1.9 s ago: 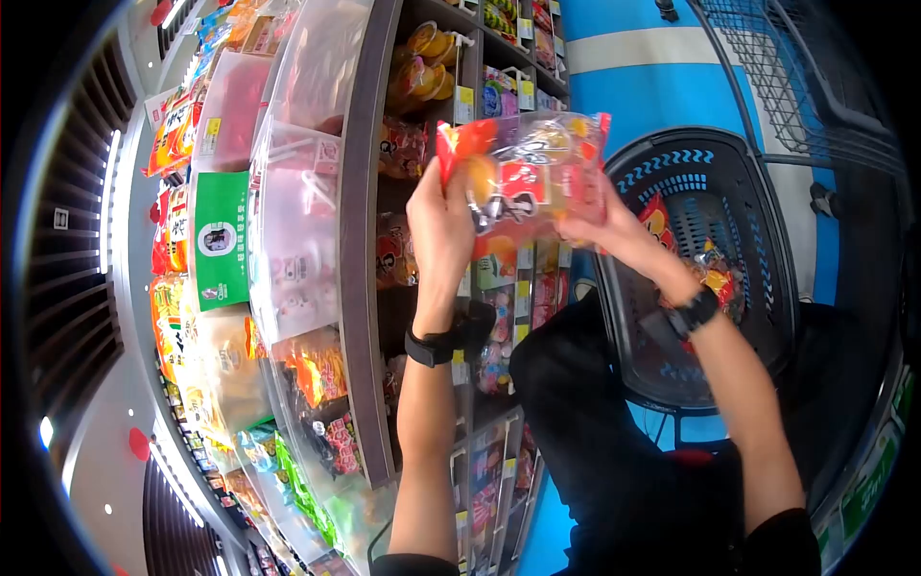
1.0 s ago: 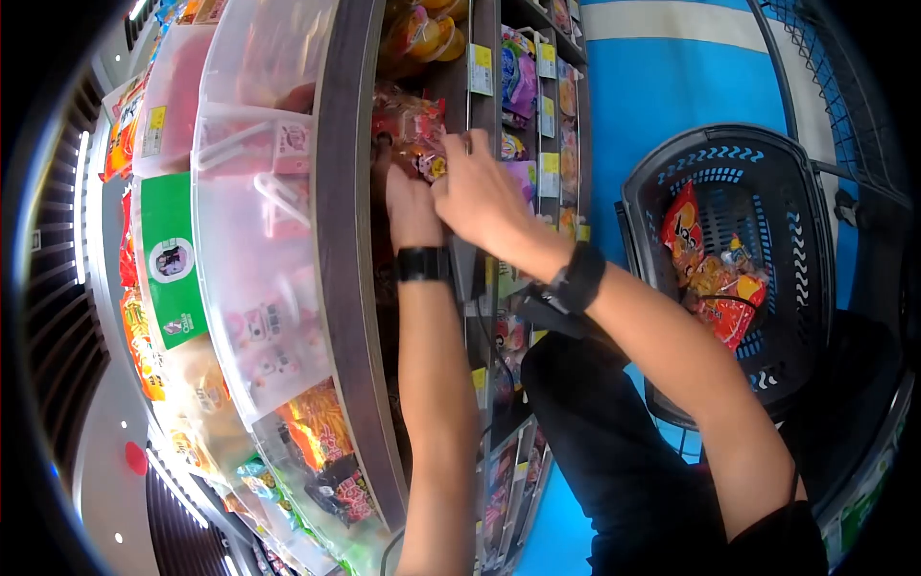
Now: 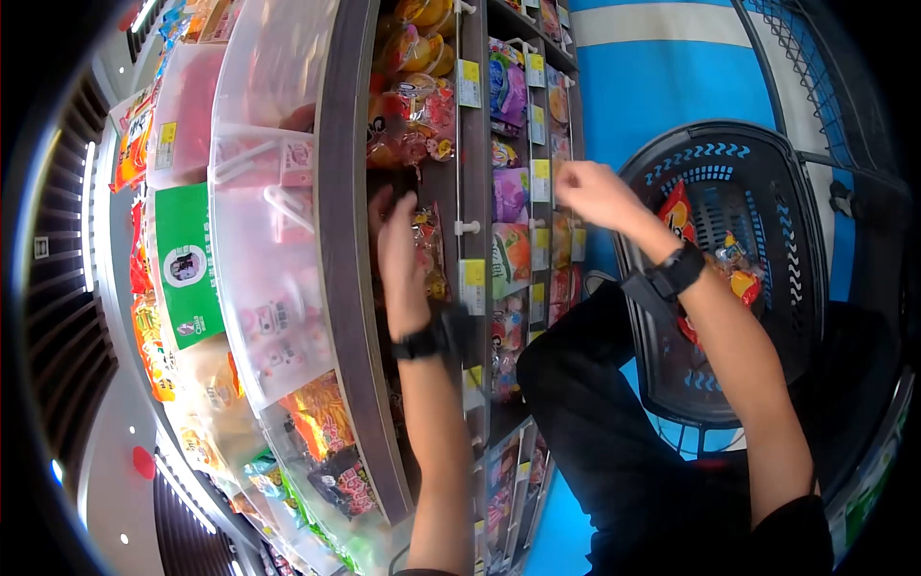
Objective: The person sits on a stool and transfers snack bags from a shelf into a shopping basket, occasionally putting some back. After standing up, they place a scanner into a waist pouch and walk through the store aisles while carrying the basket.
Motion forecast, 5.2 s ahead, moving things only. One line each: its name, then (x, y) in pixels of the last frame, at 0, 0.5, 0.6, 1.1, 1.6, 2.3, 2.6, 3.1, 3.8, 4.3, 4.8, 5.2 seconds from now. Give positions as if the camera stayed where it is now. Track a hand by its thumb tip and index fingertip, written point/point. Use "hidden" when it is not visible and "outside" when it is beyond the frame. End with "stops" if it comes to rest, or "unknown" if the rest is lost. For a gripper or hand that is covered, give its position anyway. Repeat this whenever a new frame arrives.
red and orange jelly bag: (731, 285) (731, 285) (731, 285) (731, 285) (715, 303) (635, 402) (527, 313) (544, 264) (428, 243) (407, 226) (415, 209) (418, 206)
left hand: (410, 192)/(389, 183) (421, 266)/(427, 280) (418, 246)/(425, 258) (433, 239)/(431, 244) (423, 300)/(413, 293) (609, 367)/(559, 329) (517, 341)/(515, 319) (474, 333)/(474, 309) (369, 250)/(368, 241) (374, 267)/(375, 255) (386, 252)/(386, 241) (440, 250)/(431, 236)
right hand: (560, 183)/(565, 183) (715, 216)/(717, 215) (733, 226)/(737, 223) (737, 260)/(747, 249) (733, 275)/(737, 266) (675, 380)/(680, 384) (567, 259)/(574, 245) (611, 272)/(591, 246) (427, 260)/(426, 235) (430, 223)/(435, 217) (431, 250)/(443, 227) (545, 222)/(544, 200)

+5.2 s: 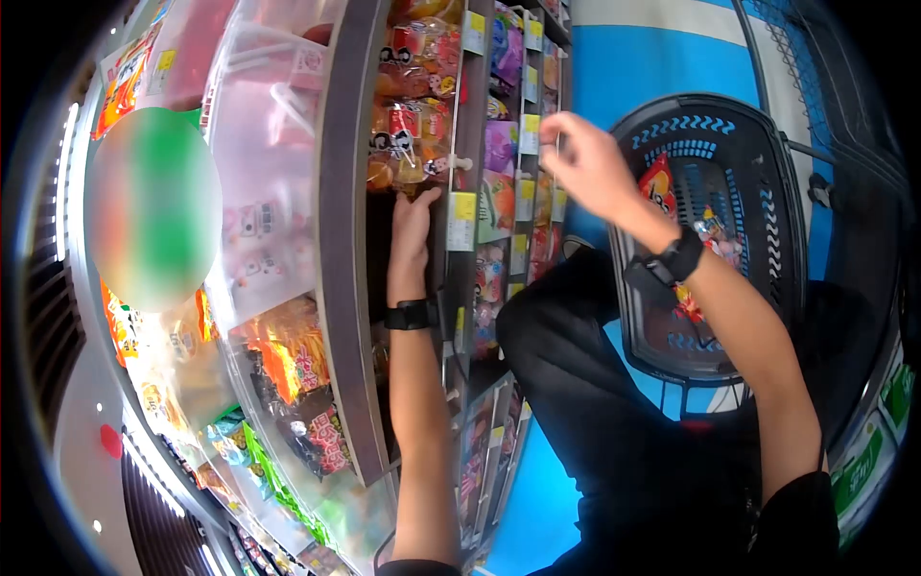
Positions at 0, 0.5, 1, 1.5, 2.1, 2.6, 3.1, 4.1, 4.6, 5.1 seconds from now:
red and orange jelly bag: (658, 189) (658, 189) (658, 189) (666, 197) (467, 306) (397, 258) stops
red and white jelly bag: hidden hidden hidden hidden hidden hidden hidden (696, 263) (720, 260) (749, 366)
left hand: (431, 184)/(421, 173) (620, 225)/(631, 212) (613, 205)/(621, 204) (641, 224)/(638, 214) (503, 344)/(496, 320) (388, 264)/(390, 256) (413, 296)/(412, 299) (650, 240)/(651, 237) (654, 237)/(652, 237) (681, 271)/(706, 272)
right hand: (548, 147)/(547, 129) (726, 264)/(727, 246) (669, 242)/(677, 221) (666, 201)/(674, 203) (522, 425)/(510, 401) (697, 289)/(701, 282) (710, 274)/(707, 234) (676, 270)/(690, 261) (735, 252)/(738, 252) (797, 383)/(777, 353)

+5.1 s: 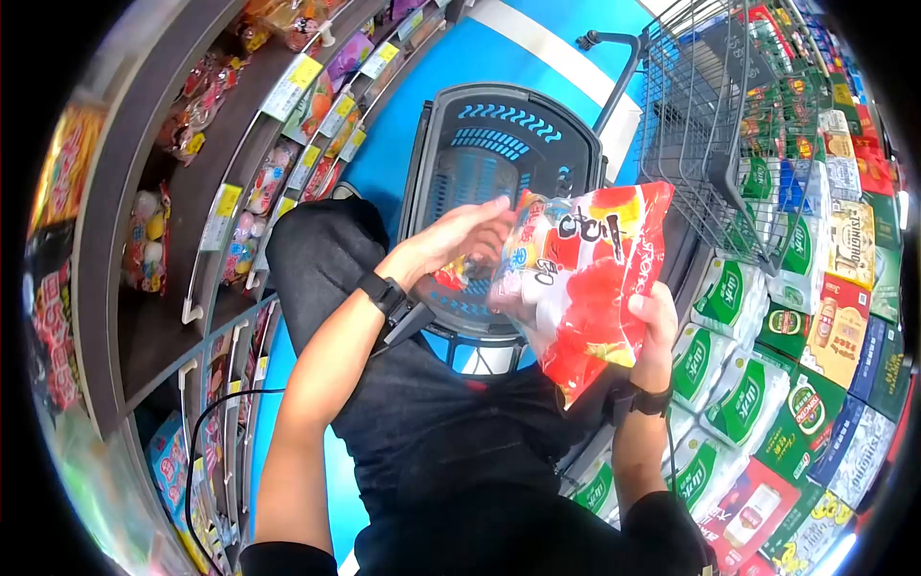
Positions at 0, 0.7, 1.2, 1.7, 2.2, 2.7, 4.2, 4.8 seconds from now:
red and white jelly bag: (583, 281) (631, 396) (662, 503) outside (556, 316) (488, 284) (210, 236) (234, 177)
red and white jelly bag: (458, 271) (448, 179) (458, 144) (520, 188) hidden hidden hidden hidden
left hand: (502, 202)/(518, 217) (339, 285)/(371, 236) (362, 237)/(395, 193) (451, 266)/(488, 237) (438, 262)/(491, 241) (407, 270)/(426, 229) (154, 320)/(173, 244) (209, 282)/(175, 248)
right hand: (637, 295)/(612, 271) (719, 347)/(706, 336) (690, 487)/(739, 479) (794, 560)/(801, 537) (639, 270)/(637, 154) (554, 220)/(562, 158) (270, 257)/(265, 184) (242, 178)/(240, 156)

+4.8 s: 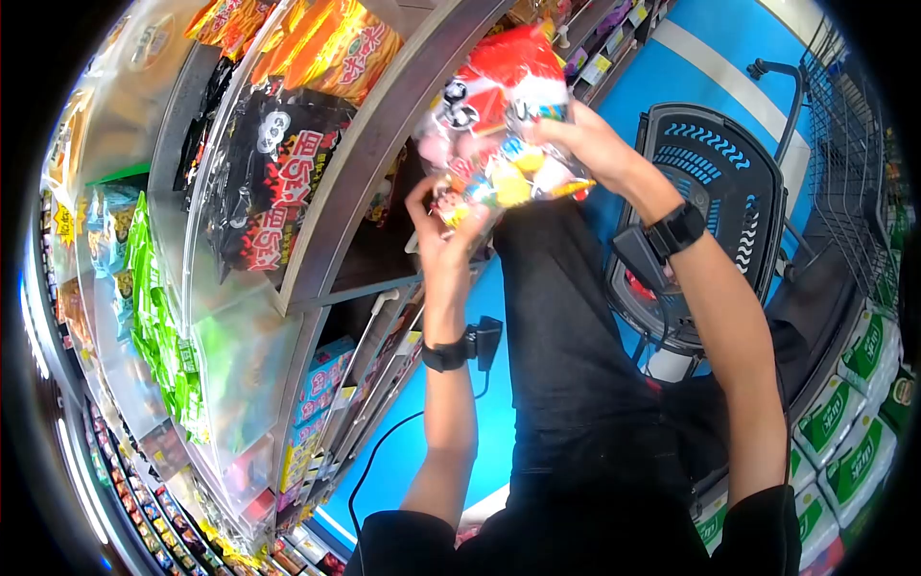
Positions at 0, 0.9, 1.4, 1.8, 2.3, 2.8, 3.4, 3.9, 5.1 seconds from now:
red and white jelly bag: (501, 132) (375, 207) (390, 192) stops
red and white jelly bag: (640, 284) (640, 284) (640, 284) (640, 284) (673, 269) (662, 295) (754, 351) (656, 271) (529, 147)
left hand: (481, 205)/(438, 174) (418, 205)/(346, 210) (449, 221)/(416, 201) (589, 202)/(579, 179) (691, 211)/(692, 207) (685, 194)/(686, 190) (720, 353)/(786, 285) (675, 322)/(656, 276) (503, 137)/(471, 112)
right hand: (529, 129)/(518, 114) (393, 162)/(397, 135) (464, 189)/(455, 160) (707, 249)/(714, 246) (631, 253)/(630, 239) (658, 260)/(661, 259) (801, 332)/(789, 326) (693, 312)/(683, 258) (698, 187)/(676, 179)

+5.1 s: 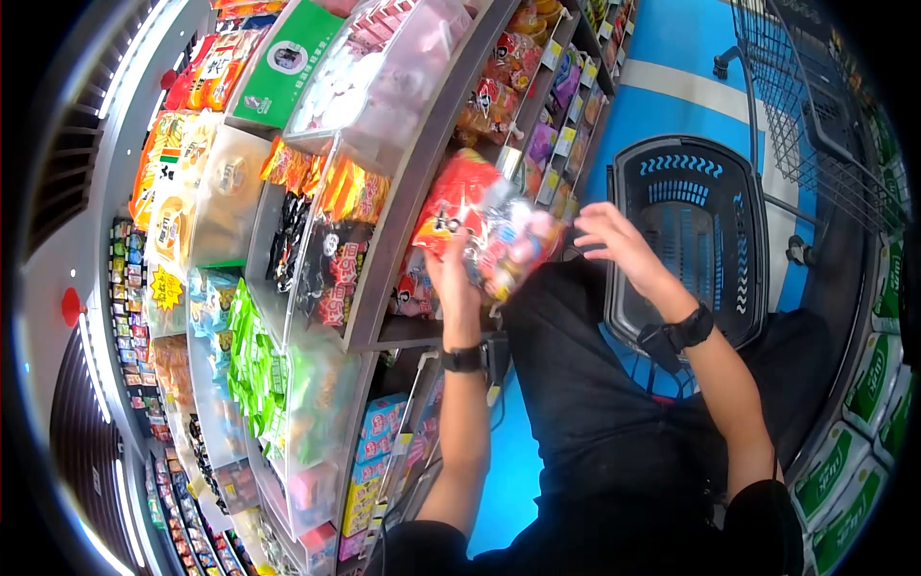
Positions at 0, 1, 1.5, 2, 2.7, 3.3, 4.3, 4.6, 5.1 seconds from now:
red and white jelly bag: (486, 228) (460, 178) stops
dark gray shopping basket: (686, 245) (686, 245) (686, 245) (686, 245) (686, 245) (680, 248) (678, 209) (663, 178) (666, 173)
left hand: (461, 227)/(444, 215) (500, 258)/(485, 244) (466, 279)/(463, 269) (598, 292)/(600, 298) (596, 257)/(592, 251) (616, 273)/(608, 267) (606, 262)/(604, 268) (602, 255)/(586, 235) (649, 309)/(649, 294)
right hand: (588, 213)/(584, 215) (628, 275)/(628, 281) (660, 277)/(659, 283) (662, 283)/(665, 296) (700, 271)/(700, 270) (760, 250)/(778, 253) (755, 262)/(759, 286) (740, 242)/(746, 245) (712, 265)/(714, 275)

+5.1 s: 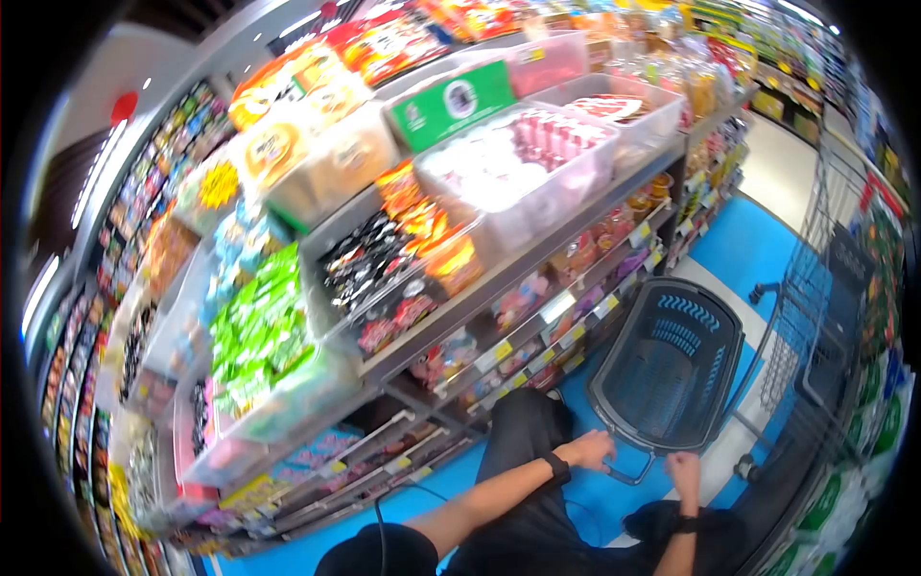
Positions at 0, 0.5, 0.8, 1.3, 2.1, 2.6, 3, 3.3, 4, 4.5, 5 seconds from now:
dark gray shopping basket: (666, 364) (666, 364) (666, 364) (666, 364) (666, 364) (666, 364) (666, 364) (666, 364) (689, 353) (700, 325) (713, 292)
left hand: (606, 467)/(611, 455) (599, 470)/(601, 469) (601, 474)/(601, 471) (602, 470)/(602, 468) (597, 470)/(598, 468) (596, 466)/(592, 463) (596, 428)/(594, 424) (660, 387)/(663, 370) (737, 348)/(733, 341) (758, 269)/(755, 270) (708, 191)/(706, 192)
right hand: (671, 453)/(668, 461) (602, 472)/(607, 461) (602, 476)/(609, 475) (598, 476)/(606, 475) (599, 474)/(605, 475) (602, 467)/(601, 468) (607, 427)/(604, 427) (744, 393)/(739, 395) (872, 354)/(864, 365) (808, 278)/(804, 287) (743, 269)/(746, 269)

